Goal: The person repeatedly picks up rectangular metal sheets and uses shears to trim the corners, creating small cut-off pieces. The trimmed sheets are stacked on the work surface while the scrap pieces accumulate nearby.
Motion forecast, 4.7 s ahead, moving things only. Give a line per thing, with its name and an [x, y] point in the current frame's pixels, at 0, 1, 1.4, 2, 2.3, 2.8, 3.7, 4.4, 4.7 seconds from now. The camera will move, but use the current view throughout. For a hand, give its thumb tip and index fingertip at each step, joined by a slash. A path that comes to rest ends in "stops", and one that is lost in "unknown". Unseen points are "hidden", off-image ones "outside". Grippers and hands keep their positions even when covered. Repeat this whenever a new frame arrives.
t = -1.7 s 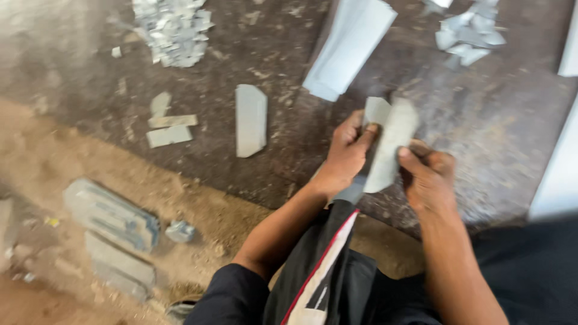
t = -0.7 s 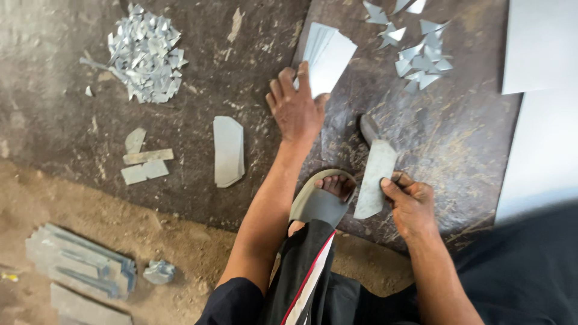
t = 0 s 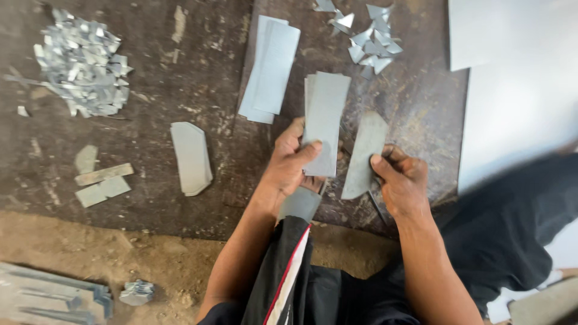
grey metal template with clipped corners: [365, 155] [386, 161] [381, 157] [378, 166] [380, 167] [397, 133] [399, 127] [380, 151] [356, 154]
bunch of silver metal sheets: [326, 122] [347, 150] [398, 129] [393, 145] [398, 145] [398, 124] [400, 125] [380, 148] [357, 152]
rectangular silver metal sheet: [312, 113] [330, 132] [337, 137] [285, 104] [264, 73] [270, 80] stops
left hand: [322, 142]/[323, 118] [342, 153]/[342, 136] [338, 150]/[340, 141] [289, 104]/[279, 84] [283, 84]/[256, 51] [393, 131]/[376, 84] [370, 115]/[383, 102] [353, 149]/[353, 133] [336, 155]/[333, 138]
right hand: [374, 159]/[373, 156] [388, 160]/[388, 159] [383, 159]/[381, 152] [385, 164]/[383, 160] [387, 165]/[384, 161] [395, 155]/[396, 141] [394, 147]/[410, 152] [409, 166]/[409, 157] [382, 167]/[385, 157]

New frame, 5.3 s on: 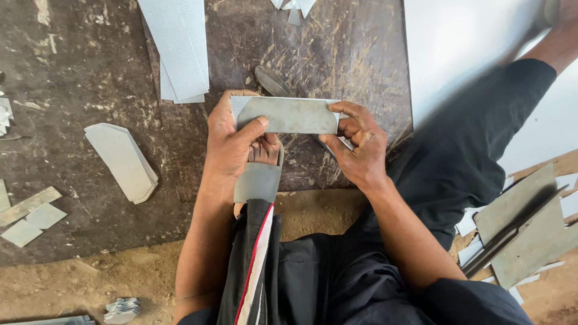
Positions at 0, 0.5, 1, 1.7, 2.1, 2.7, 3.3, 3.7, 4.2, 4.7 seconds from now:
grey metal template with clipped corners: [287, 116] [284, 117] [303, 123] [288, 124] [278, 127] [268, 122] [240, 118] [228, 110] [208, 69] [210, 69]
dark metal shears: [275, 86] [275, 86] [275, 86] [275, 86] [275, 86] [275, 86] [304, 129] [303, 129] [308, 103] [298, 99]
bunch of silver metal sheets: [286, 114] [283, 115] [305, 121] [290, 122] [280, 125] [266, 121] [238, 116] [226, 110] [205, 69] [208, 68]
left hand: [264, 118]/[259, 101] [261, 120]/[256, 102] [275, 132]/[265, 87] [287, 154]/[260, 87] [293, 135]/[290, 104] [286, 128]/[281, 102] [250, 118]/[242, 93] [236, 111]/[225, 85] [218, 66]/[202, 39] [222, 67]/[205, 38]
right hand: [321, 136]/[334, 105] [318, 137]/[330, 107] [337, 131]/[335, 129] [330, 129]/[328, 123] [318, 131]/[316, 127] [303, 145]/[306, 103] [330, 160]/[337, 155] [318, 167]/[332, 176] [318, 160]/[311, 151] [307, 153]/[302, 140]

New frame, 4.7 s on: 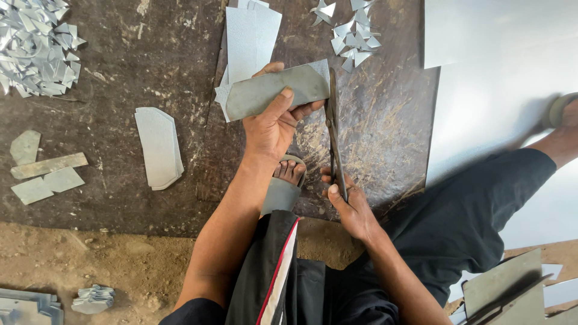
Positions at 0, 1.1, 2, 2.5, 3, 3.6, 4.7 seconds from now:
grey metal template with clipped corners: [275, 91] [277, 102] [257, 77] [267, 92] [297, 52] [315, 141] [291, 133]
dark metal shears: [334, 135] [329, 136] [312, 132] [314, 132] [340, 101] [343, 188] [318, 160]
bunch of silver metal sheets: [274, 90] [275, 101] [257, 76] [264, 90] [295, 50] [313, 136] [291, 129]
left hand: [288, 92]/[278, 66] [289, 103]/[281, 77] [277, 84]/[278, 53] [283, 101]/[286, 73] [325, 58]/[333, 27] [323, 160]/[350, 117] [290, 114]/[288, 93]
right hand: [330, 185]/[325, 172] [327, 180]/[321, 168] [314, 173]/[317, 176] [315, 177]/[313, 175] [329, 151]/[330, 152] [345, 173]/[354, 160] [328, 195]/[341, 193]

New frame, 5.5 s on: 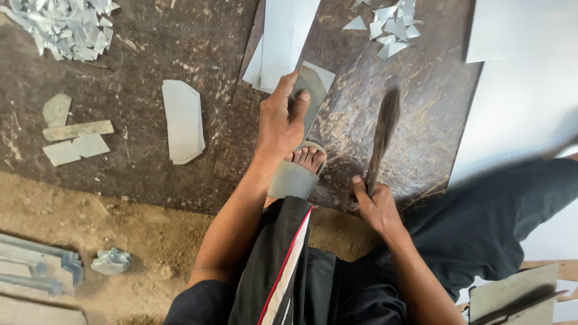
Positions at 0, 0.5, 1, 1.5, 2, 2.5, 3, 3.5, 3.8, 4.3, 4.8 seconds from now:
grey metal template with clipped corners: [304, 104] [324, 101] [326, 101] [328, 99] [333, 112] [327, 120] [313, 109] [316, 119] [339, 92] [332, 86] [340, 132]
dark metal shears: [382, 140] [355, 138] [355, 134] [350, 127] [355, 130] [352, 136] [346, 131] [348, 134] [375, 120] [374, 123] hidden
bunch of silver metal sheets: [307, 99] [327, 97] [329, 98] [331, 97] [334, 112] [328, 120] [314, 109] [316, 119] [341, 92] [334, 86] [339, 131]
left hand: [306, 90]/[300, 67] [325, 94]/[323, 67] [329, 97]/[328, 70] [330, 96]/[332, 68] [336, 105]/[337, 79] [334, 113]/[336, 87] [324, 109]/[333, 86] [328, 120]/[338, 98] [365, 89]/[377, 72] [357, 70]/[366, 42] [344, 116]/[346, 102]
right hand: [355, 181]/[359, 198] [353, 183]/[345, 175] [350, 177]/[346, 166] [347, 173]/[348, 179] [349, 176]/[347, 170] [348, 176]/[345, 166] [343, 176]/[342, 176] [347, 181]/[345, 177] [361, 161]/[356, 165] [370, 169]/[386, 185] [344, 135]/[347, 136]

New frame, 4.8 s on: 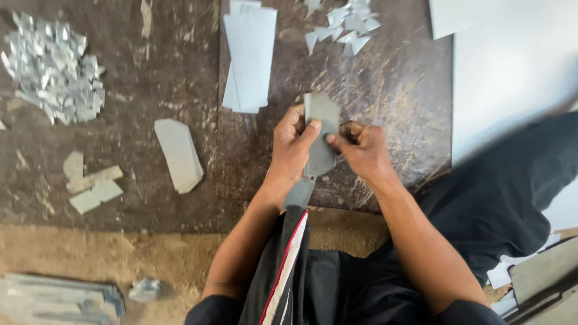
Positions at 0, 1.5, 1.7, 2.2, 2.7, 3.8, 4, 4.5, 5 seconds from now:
grey metal template with clipped corners: [321, 134] [335, 149] [343, 151] [333, 149] [334, 145] [335, 138] [331, 133] [344, 139] [342, 138]
bunch of silver metal sheets: [318, 134] [177, 155] stops
rectangular silver metal sheet: hidden [241, 52] [211, 46] [208, 53] [277, 90] [336, 131] [332, 128] [341, 141] [340, 139]
rectangular silver metal sheet: hidden hidden hidden hidden hidden [215, 65] [275, 93] [332, 121] [330, 116]
left hand: [319, 118]/[319, 105] [258, 55]/[199, 16] [230, 51]/[179, 16] [218, 59]/[203, 59] [270, 98]/[268, 79] [206, 70]/[195, 73] [268, 103]/[267, 100] [233, 61]/[201, 47] [226, 68]/[225, 67]
right hand: [326, 136]/[330, 136] [345, 143]/[346, 138] [352, 146]/[353, 141] [342, 144]/[341, 144] [344, 144]/[344, 140] [343, 139]/[340, 136] [340, 136]/[337, 132] [347, 142]/[342, 140] [347, 141]/[341, 137]

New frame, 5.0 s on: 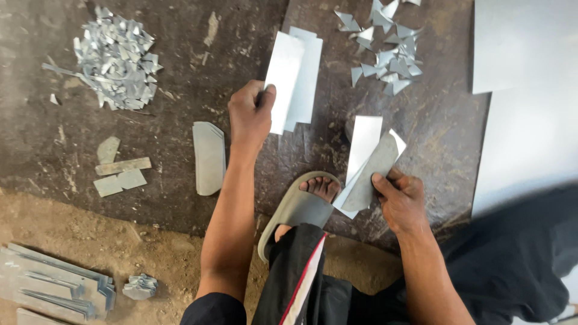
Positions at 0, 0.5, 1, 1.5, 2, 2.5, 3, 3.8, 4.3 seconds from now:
grey metal template with clipped corners: [371, 172] [367, 163] [409, 145] [416, 142] [413, 142] [400, 168] [366, 168] [358, 167] [367, 177]
rectangular silver metal sheet: [369, 172] [371, 158] [409, 143] [416, 140] [413, 141] [400, 166] [367, 167] [357, 165] [369, 176]
rectangular silver metal sheet: [363, 149] [366, 133] hidden hidden hidden hidden hidden hidden hidden
rectangular silver metal sheet: [282, 81] [358, 151] hidden hidden hidden hidden hidden hidden hidden
left hand: [277, 87]/[276, 87] [361, 163]/[357, 146] [404, 130]/[422, 105] [389, 122]/[398, 115] [381, 128]/[392, 122] [355, 166]/[364, 156] [348, 166]/[344, 149] [340, 163]/[337, 148] [351, 171]/[350, 153]
right hand: [376, 175]/[370, 170] [364, 173]/[360, 161] [415, 154]/[413, 150] [421, 160]/[460, 142] [398, 159]/[414, 164] [428, 178]/[426, 176] [398, 184]/[402, 178] [386, 195]/[403, 173] [398, 192]/[400, 184]

